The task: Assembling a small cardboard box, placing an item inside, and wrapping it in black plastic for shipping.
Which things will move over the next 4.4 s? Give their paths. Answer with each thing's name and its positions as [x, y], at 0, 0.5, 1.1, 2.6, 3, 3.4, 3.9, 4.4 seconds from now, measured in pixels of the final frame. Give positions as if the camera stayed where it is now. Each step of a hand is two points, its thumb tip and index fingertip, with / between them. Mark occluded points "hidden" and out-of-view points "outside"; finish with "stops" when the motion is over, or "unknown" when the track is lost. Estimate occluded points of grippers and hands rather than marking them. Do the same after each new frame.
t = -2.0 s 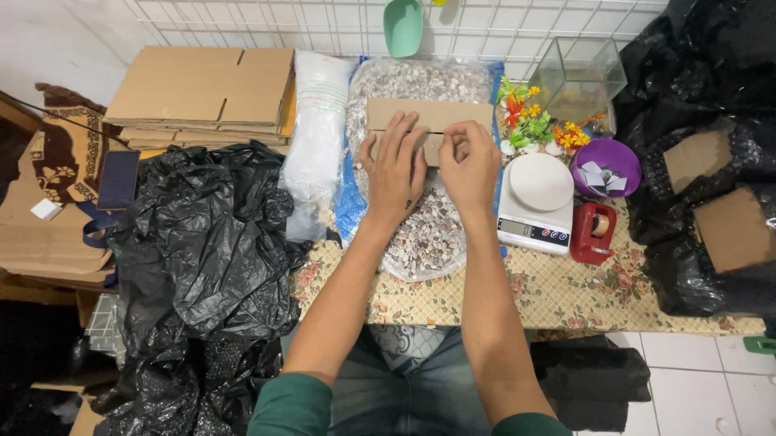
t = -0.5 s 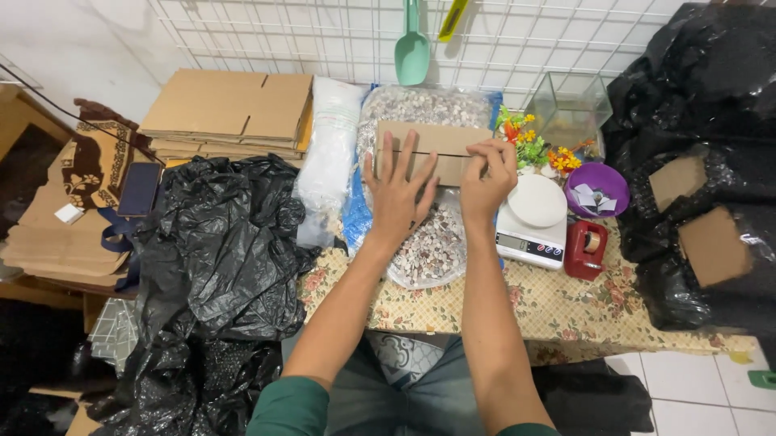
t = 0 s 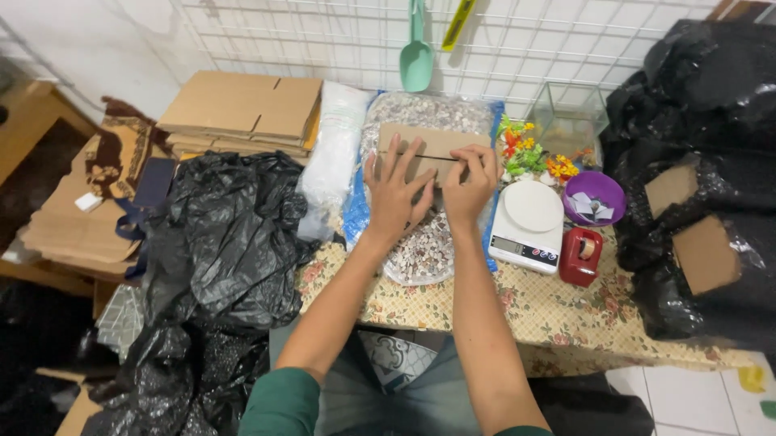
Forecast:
black bubble wrap sheet: hidden hidden [180, 414] [180, 414] [168, 435] [181, 430] [171, 396] [192, 370]
left hand: [433, 180]/[435, 173] [282, 281]/[297, 284] outside [213, 402]/[195, 399] outside/[155, 435] outside [145, 377]/[135, 396] [187, 410]/[192, 408]
right hand: [466, 155]/[452, 157] [368, 192]/[357, 202] [275, 295]/[250, 298] [212, 375]/[207, 358] [184, 413]/[182, 409] [182, 406]/[172, 399] [213, 364]/[213, 355] [158, 354]/[158, 352]

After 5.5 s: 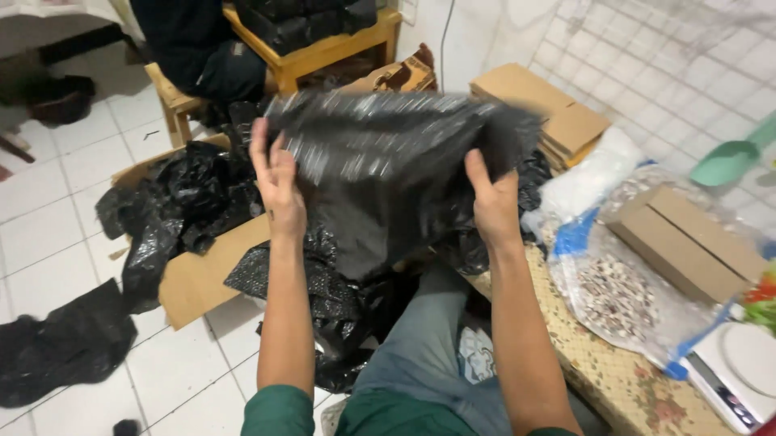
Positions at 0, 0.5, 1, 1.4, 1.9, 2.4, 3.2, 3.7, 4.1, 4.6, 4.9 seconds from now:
small cardboard box: [685, 242] hidden hidden hidden hidden hidden hidden hidden outside outside outside
black bubble wrap sheet: [388, 170] [670, 182] [761, 265] [693, 295] [667, 265] [644, 273] [654, 275] [646, 273] [668, 259] [696, 260] [709, 242]
left hand: [287, 152]/[262, 129] [537, 274]/[528, 221] [680, 294]/[677, 237] [634, 239]/[603, 208] [647, 224]/[677, 183] [636, 167]/[645, 160] [685, 207]/[668, 162] [647, 195]/[667, 173] [662, 190]/[664, 189] [693, 217]/[692, 211] [704, 274]/[727, 231]
right hand: [478, 155]/[483, 132] [670, 209]/[738, 212] [747, 309]/[771, 299] outside [749, 256]/outside [742, 265]/outside [771, 279]/[745, 279] [754, 279]/[768, 273] outside outside outside

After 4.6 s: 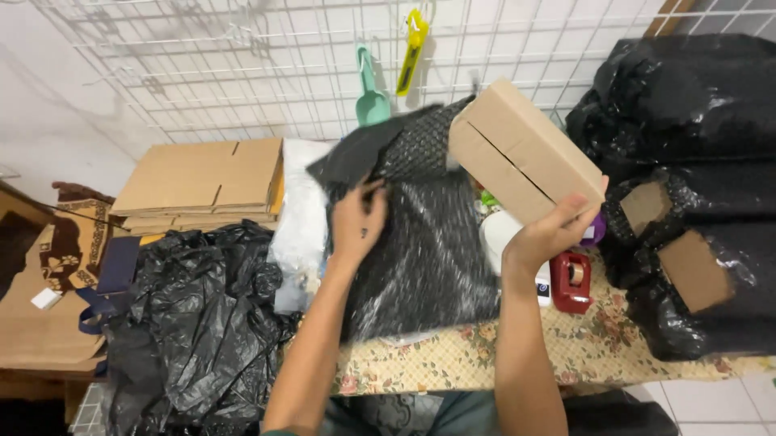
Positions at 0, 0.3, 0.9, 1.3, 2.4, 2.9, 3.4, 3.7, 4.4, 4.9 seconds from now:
small cardboard box: [527, 157] [533, 154] [416, 243] [416, 210] [381, 195] [406, 221] [405, 227] [401, 218] stops
black bubble wrap sheet: [412, 224] [405, 205] [394, 183] [394, 183] [394, 246] [397, 258] stops
left hand: [379, 196]/[376, 189] [425, 233]/[407, 187] [385, 230]/[384, 205] [330, 197]/[358, 184] [329, 193]/[321, 182] [353, 205]/[353, 194] [355, 201]/[351, 187] [351, 196]/[348, 181] [355, 204]/[352, 192] [358, 203]/[347, 186]
right hand: [582, 190]/[607, 177] [597, 192]/[617, 184] [466, 183]/[439, 192] [477, 182]/[464, 176] [447, 220]/[451, 190] [454, 209]/[459, 192] [452, 212]/[448, 195] [471, 201]/[465, 184] [462, 206]/[479, 172] [472, 193]/[473, 179]

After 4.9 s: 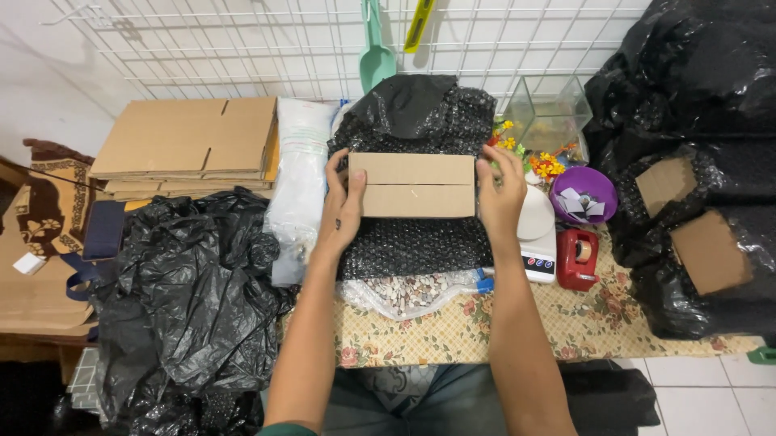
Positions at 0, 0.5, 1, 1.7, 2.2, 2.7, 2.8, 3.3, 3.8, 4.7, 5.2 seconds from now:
small cardboard box: [412, 185] [410, 180] [404, 169] [409, 177] [409, 179] [407, 178] [407, 177] [407, 171] [412, 170] [413, 168] [426, 164]
black bubble wrap sheet: [412, 225] [412, 225] [406, 212] [415, 220] [412, 222] [404, 140] [404, 135] [406, 142] [410, 141] [409, 135] [427, 134]
left hand: [363, 168]/[349, 149] [336, 176]/[319, 154] [333, 175]/[327, 169] [403, 195]/[394, 168] [404, 208]/[393, 169] [402, 224]/[391, 189] [409, 235]/[390, 196] [385, 182]/[379, 188] [376, 180]/[369, 185] [409, 165]/[416, 147] [398, 130]/[387, 94]
right hand: [483, 161]/[485, 146] [435, 205]/[464, 141] [425, 214]/[464, 141] [421, 214]/[480, 131] [395, 284]/[389, 254] [411, 202]/[411, 201] [419, 193]/[422, 193] [436, 189]/[446, 185] [451, 173]/[463, 178] [420, 175]/[427, 189] [423, 177]/[428, 191]

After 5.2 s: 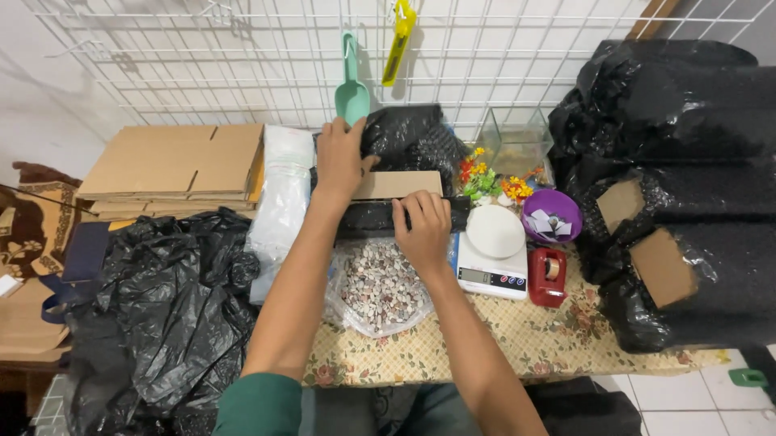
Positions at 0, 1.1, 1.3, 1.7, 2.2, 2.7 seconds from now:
black bubble wrap sheet: [400, 160] [388, 172] [386, 175] [387, 171] [386, 186] [380, 206]
left hand: [373, 156]/[363, 124] [339, 186]/[330, 175] [337, 188]/[336, 182] [336, 193]/[345, 197] [359, 231]/[353, 240] [373, 226]/[355, 242]
right hand: [395, 199]/[400, 212] [400, 201]/[405, 201] [403, 199]/[408, 203] [401, 198]/[407, 204] [416, 206]/[454, 179] [440, 215]/[433, 182]

